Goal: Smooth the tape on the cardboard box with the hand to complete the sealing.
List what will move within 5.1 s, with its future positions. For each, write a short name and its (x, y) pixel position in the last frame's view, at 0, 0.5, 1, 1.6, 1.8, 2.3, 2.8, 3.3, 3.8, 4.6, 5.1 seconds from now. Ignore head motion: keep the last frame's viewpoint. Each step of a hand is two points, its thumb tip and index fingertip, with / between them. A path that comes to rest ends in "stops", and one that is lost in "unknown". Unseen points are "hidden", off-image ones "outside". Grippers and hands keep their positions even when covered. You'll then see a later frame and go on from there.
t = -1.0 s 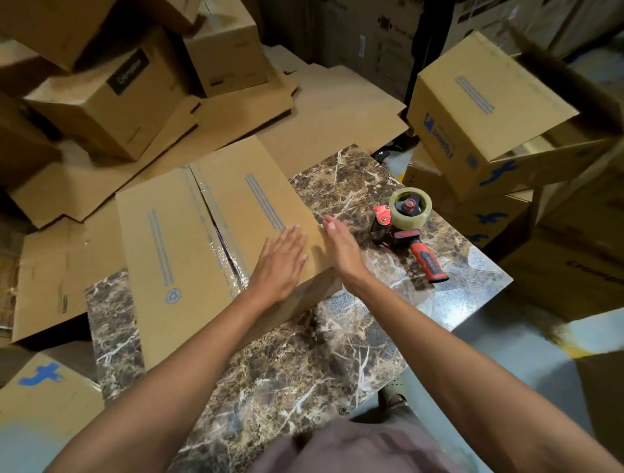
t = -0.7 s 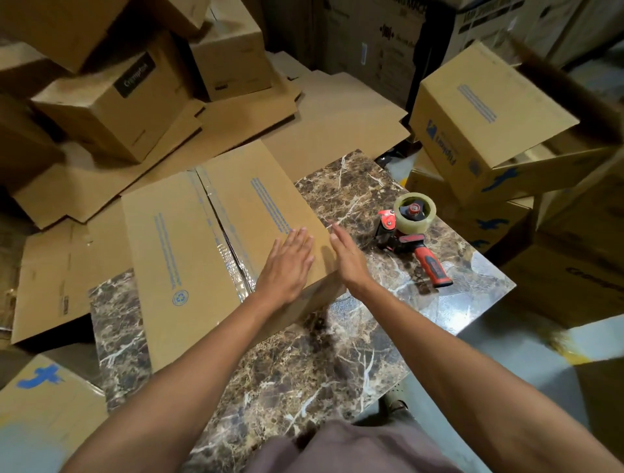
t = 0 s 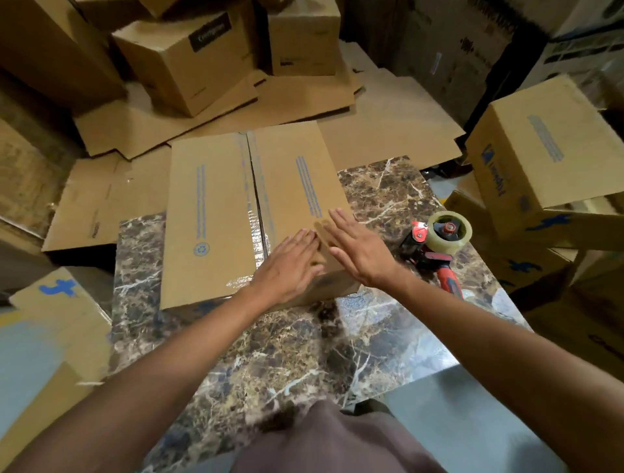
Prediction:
left hand: (324, 261)/(317, 233) (328, 274)/(315, 238) (330, 269)/(311, 229) (307, 263)/(286, 233) (309, 261)/(286, 232) (276, 258)/(268, 230) (275, 286)/(255, 244) (239, 276)/(228, 237) (227, 297)/(207, 262) (105, 289)/(151, 272) (193, 254)/(168, 237)
right hand: (330, 245)/(327, 224) (327, 271)/(325, 237) (332, 270)/(324, 229) (348, 235)/(359, 211) (358, 221)/(356, 229) (292, 242)/(287, 214) (271, 284)/(267, 246) (243, 289)/(240, 246) (227, 297)/(231, 261) (222, 292)/(224, 253) (207, 276)/(220, 240)

